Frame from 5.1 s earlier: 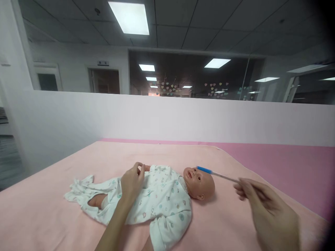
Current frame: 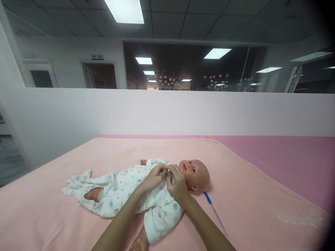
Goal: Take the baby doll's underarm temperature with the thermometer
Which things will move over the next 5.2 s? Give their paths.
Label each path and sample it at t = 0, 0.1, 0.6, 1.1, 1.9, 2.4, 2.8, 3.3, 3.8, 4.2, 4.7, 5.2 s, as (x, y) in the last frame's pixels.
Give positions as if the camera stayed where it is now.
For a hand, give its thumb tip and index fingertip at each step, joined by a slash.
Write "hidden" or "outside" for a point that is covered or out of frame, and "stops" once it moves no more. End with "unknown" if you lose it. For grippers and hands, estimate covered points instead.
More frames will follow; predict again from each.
left hand: (167, 172)/(168, 174) (167, 172)/(168, 174) (168, 175)/(171, 171) (168, 173)/(170, 174) (166, 173)/(167, 170) (159, 178)/(161, 174) (159, 177)/(161, 171) (158, 182)/(162, 172) (159, 179)/(162, 170) stops
right hand: (171, 175)/(164, 169) (172, 176)/(164, 168) (173, 174)/(165, 167) (174, 174)/(167, 167) (175, 174)/(168, 167) (164, 178)/(162, 174) (160, 181)/(159, 179) (160, 183)/(158, 180) (162, 180)/(159, 181) (162, 181)/(158, 182) (162, 182)/(159, 180) (161, 182)/(159, 183)

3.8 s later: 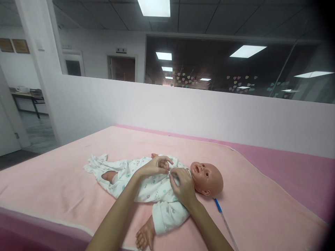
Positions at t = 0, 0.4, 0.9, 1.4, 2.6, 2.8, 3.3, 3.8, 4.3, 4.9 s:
left hand: (171, 174)/(174, 166) (171, 174)/(174, 166) (171, 172)/(174, 164) (171, 174)/(175, 167) (169, 171)/(171, 163) (168, 172)/(172, 162) (170, 172)/(173, 159) (170, 171)/(174, 160) (158, 174)/(162, 170) (154, 172)/(158, 167)
right hand: (173, 176)/(170, 175) (173, 177)/(169, 177) (173, 177)/(169, 174) (172, 177)/(169, 177) (174, 175)/(167, 172) (174, 176)/(167, 172) (173, 177)/(168, 176) (174, 178)/(169, 177) (177, 178)/(172, 178) (154, 177)/(154, 177)

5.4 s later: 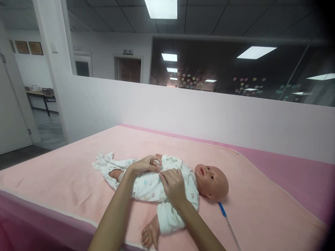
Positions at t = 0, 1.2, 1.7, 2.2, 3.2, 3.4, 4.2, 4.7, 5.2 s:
thermometer with blue tip: (230, 226) hidden hidden (223, 160) hidden hidden hidden hidden hidden
left hand: (159, 172)/(161, 166) (171, 153)/(170, 153) (189, 171)/(185, 173) (179, 159)/(177, 164) (174, 157)/(171, 165) (166, 159)/(166, 163) (173, 161)/(169, 163) (176, 159)/(171, 162) (175, 158)/(171, 159)
right hand: (162, 175)/(161, 177) (210, 196)/(210, 190) unknown

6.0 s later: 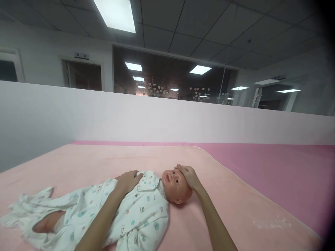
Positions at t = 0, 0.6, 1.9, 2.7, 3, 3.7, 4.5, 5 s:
right hand: (178, 165)/(175, 170) (179, 166)/(178, 159) (178, 168)/(174, 170) (178, 168)/(174, 169) (178, 168)/(175, 167) (177, 169)/(174, 171) (178, 169)/(174, 172) (178, 168)/(175, 169)

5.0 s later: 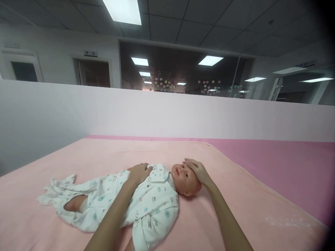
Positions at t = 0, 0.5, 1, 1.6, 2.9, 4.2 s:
left hand: (152, 166)/(150, 167) (152, 166)/(150, 168) (152, 166)/(150, 168) (151, 166)/(150, 165) (156, 164)/(158, 171) (167, 179)/(168, 176)
right hand: (187, 162)/(183, 162) (187, 162)/(183, 164) (187, 162)/(183, 161) (189, 161)/(185, 161) (150, 172)/(150, 167) (210, 222)/(211, 218)

